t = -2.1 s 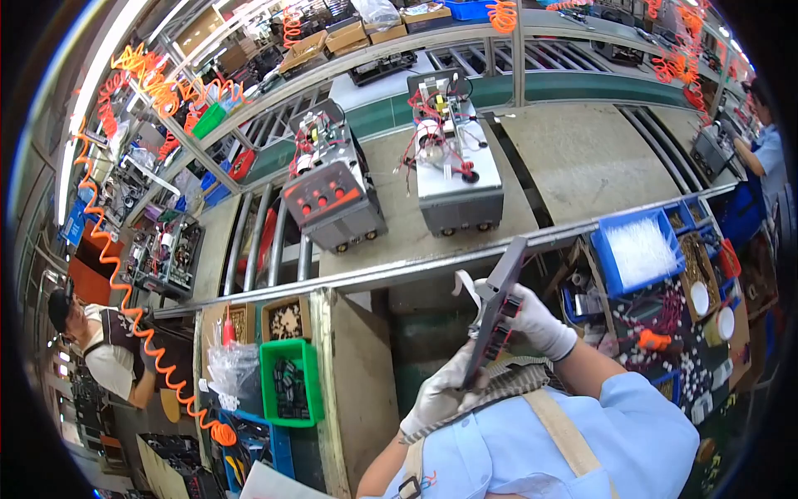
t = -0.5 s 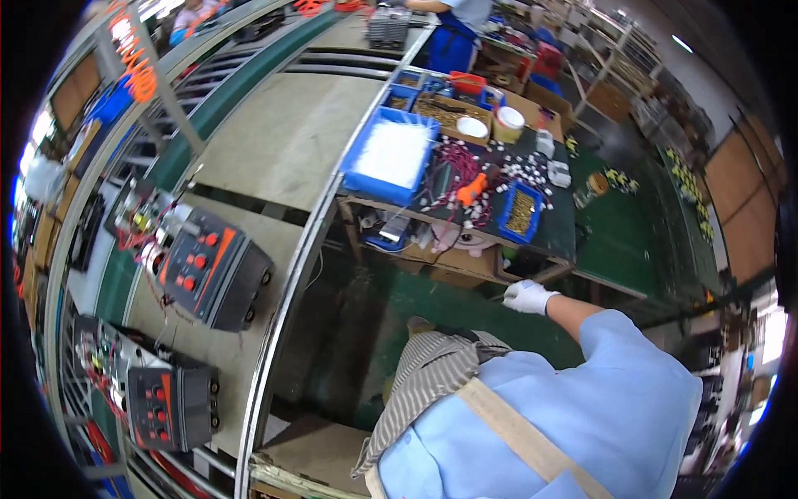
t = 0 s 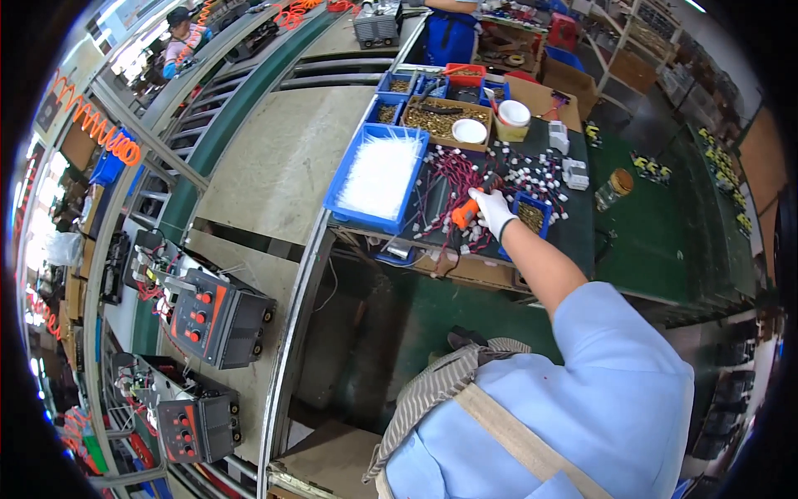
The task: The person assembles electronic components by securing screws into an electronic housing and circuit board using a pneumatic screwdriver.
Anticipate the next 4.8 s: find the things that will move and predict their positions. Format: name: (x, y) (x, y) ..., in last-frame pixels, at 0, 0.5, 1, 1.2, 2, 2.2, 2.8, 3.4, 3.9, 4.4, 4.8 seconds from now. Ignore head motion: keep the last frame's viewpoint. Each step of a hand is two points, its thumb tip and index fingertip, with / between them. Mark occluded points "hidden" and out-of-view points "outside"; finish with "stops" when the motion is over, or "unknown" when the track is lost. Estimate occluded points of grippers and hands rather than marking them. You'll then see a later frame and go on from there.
gray control panel with orange knobs: (199, 313) (199, 313) (199, 313) (199, 313) (199, 313) (199, 313) (199, 313) (188, 323) (196, 327) stops
orange and black electric screwdriver: (470, 208) (496, 195) (404, 324) (336, 386) (294, 397) (293, 381) (320, 361) (327, 361) (314, 354) (318, 356) (311, 354)
left hand: outside (278, 492)/(262, 488) (258, 353)/(264, 345) (221, 368)/(234, 362) (217, 370)/(223, 367) (225, 373)/(217, 362) (186, 351)/(190, 348) (194, 354)/(199, 356) (204, 355)/(207, 356) stops
right hand: (470, 192)/(488, 195) (493, 181)/(486, 186) (429, 341)/(403, 303) (385, 405)/(349, 362) (346, 412)/(302, 377) (343, 397)/(302, 368) (345, 395)/(332, 339) (353, 398)/(345, 349) (344, 384)/(328, 337) (323, 356)/(323, 336) (317, 365)/(317, 337)

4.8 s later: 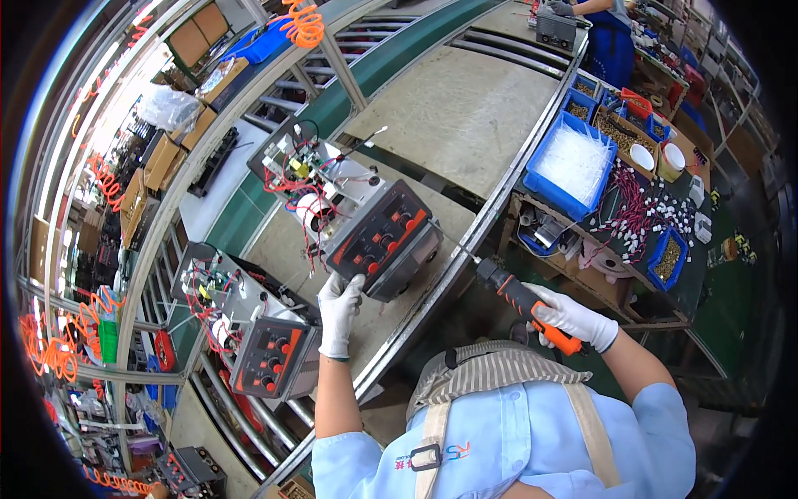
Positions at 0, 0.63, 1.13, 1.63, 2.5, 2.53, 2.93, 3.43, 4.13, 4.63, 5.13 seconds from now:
gray control panel with orange knobs: (379, 236) (371, 243) (371, 243) (371, 243) (371, 243) (371, 243) (371, 243) (371, 243) (377, 255) (383, 271) (383, 271)
orange and black electric screwdriver: (526, 303) (486, 360) (478, 370) (470, 364) (449, 361) (450, 362) (533, 346) (639, 235) (620, 195) hidden hidden
left hand: (361, 276)/(356, 270) (370, 311)/(382, 313) (366, 309)/(377, 316) (370, 294)/(384, 294) (380, 305)/(389, 307) (380, 304)/(389, 306) (376, 314)/(385, 312) (407, 303)/(411, 304) (392, 343)/(364, 339) (401, 338)/(395, 350) (406, 347)/(405, 357)
right hand: (533, 315)/(522, 289) (518, 389)/(499, 348) (507, 400)/(493, 353) (499, 396)/(487, 350) (474, 391)/(464, 354) (474, 392)/(464, 355) (527, 381)/(541, 338) (638, 221)/(649, 220) (437, 247)/(420, 218) (457, 160)/(457, 138) (444, 178)/(439, 154)

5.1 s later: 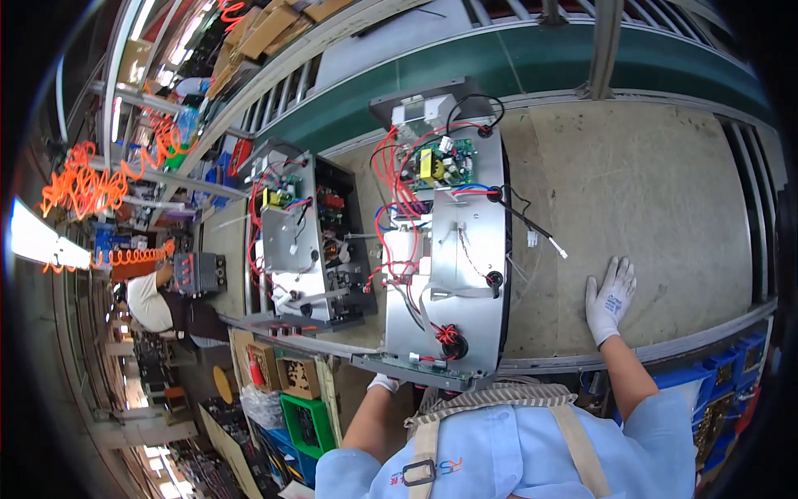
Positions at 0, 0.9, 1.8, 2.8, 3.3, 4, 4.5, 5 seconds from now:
gray control panel with orange knobs: (421, 373) (417, 352) (620, 330) hidden hidden hidden (452, 442) (452, 442)
open gray electronic housing: (443, 237) (434, 235) (534, 232) (535, 241) stops
gray pneumatic screwdriver with orange hose: hidden hidden hidden hidden hidden (654, 403) (484, 465) (622, 465)
left hand: (415, 360)/(409, 358) (380, 299)/(396, 293) (551, 311)/(538, 292) (553, 341)/(541, 332) (564, 303)/(548, 292) (620, 394)/(624, 361) (286, 357)/(275, 338) (262, 302)/(267, 297)
right hand: (595, 281)/(617, 257) (588, 284)/(605, 266) (654, 302)/(615, 294) unknown

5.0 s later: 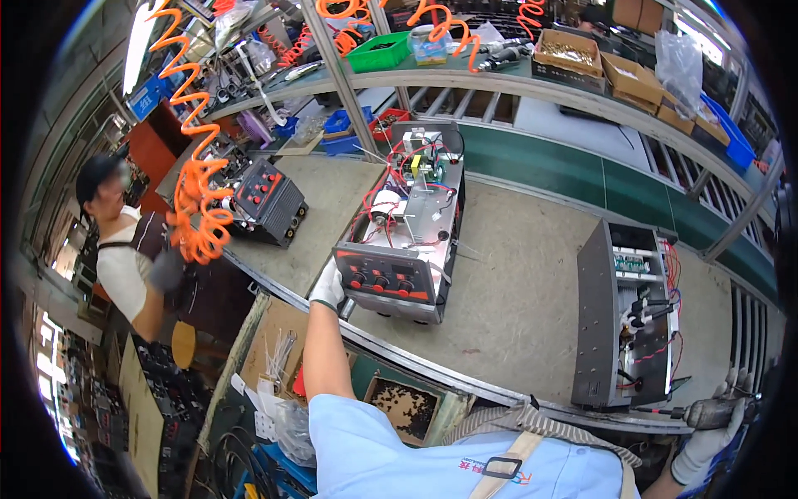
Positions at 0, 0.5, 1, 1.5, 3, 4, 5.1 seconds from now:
open gray electronic housing: (405, 225) (446, 248) (475, 268) (485, 268) stops
gray pneumatic screwdriver with orange hose: (713, 413) (715, 384) (718, 368) (708, 353) (744, 363) (754, 328) (758, 332)
left hand: (341, 259)/(350, 258) (410, 279)/(412, 275) (484, 314)/(476, 319) (350, 357)/(349, 354) (589, 331)/(590, 324) (663, 339)/(665, 342) (664, 355)/(666, 362)
right hand: (742, 401)/(747, 372) (747, 371)/(750, 340) (745, 353)/(740, 322) (734, 333)/(729, 310) (761, 351)/(760, 329) (762, 327)/(763, 298) (761, 347)/(767, 315)

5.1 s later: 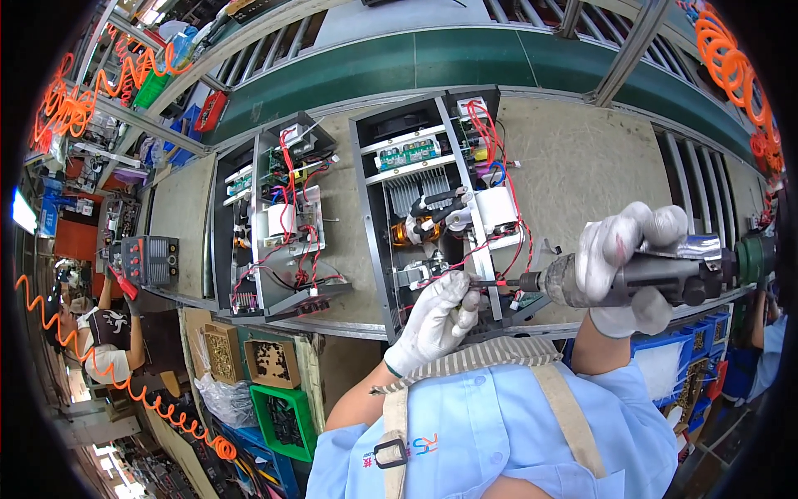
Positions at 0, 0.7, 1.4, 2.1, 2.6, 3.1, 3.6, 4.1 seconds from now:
gray pneumatic screwdriver with orange hose: (630, 277) (651, 224) (548, 87) (483, 72) (403, 69) (405, 64) (408, 62) (622, 206)
left hand: (459, 279)/(472, 285) (450, 206)/(437, 200) (427, 161)/(431, 175) (428, 164)/(434, 173) (431, 170)/(436, 175) (431, 162)/(437, 167) (425, 164)/(429, 171) (422, 233)/(437, 235)
right hand: (643, 318)/(662, 233) (686, 210)/(669, 158) (547, 63)/(545, 44) (454, 67)/(460, 41) (370, 92)/(371, 67) (373, 81)/(375, 59) (378, 73)/(375, 44) (675, 192)/(654, 122)

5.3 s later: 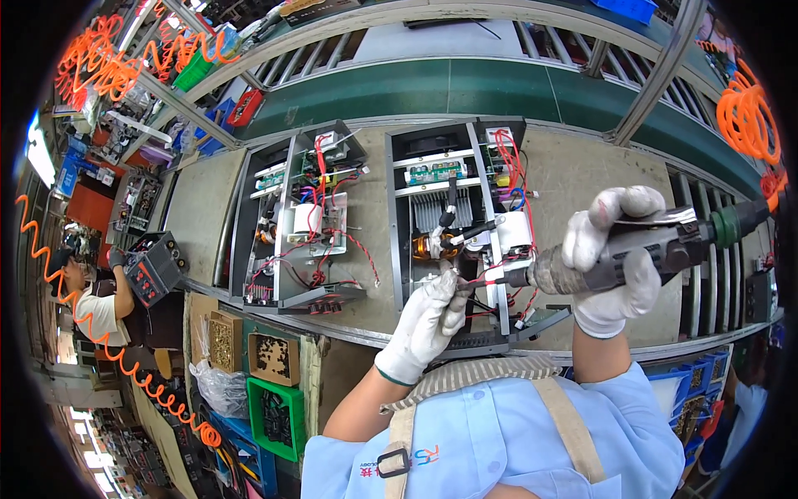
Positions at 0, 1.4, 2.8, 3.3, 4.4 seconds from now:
gray pneumatic screwdriver with orange hose: (617, 258) (634, 189) (453, 108) (377, 104) (466, 78)
left hand: (447, 273)/(464, 285) (437, 191)/(444, 212) (415, 187)/(429, 201) (416, 182)/(429, 195) (418, 193)/(429, 195)
right hand: (646, 255)/(634, 183) (667, 178)/(653, 133) (423, 111)/(427, 85) (358, 127)/(353, 109) (421, 104)/(416, 48)

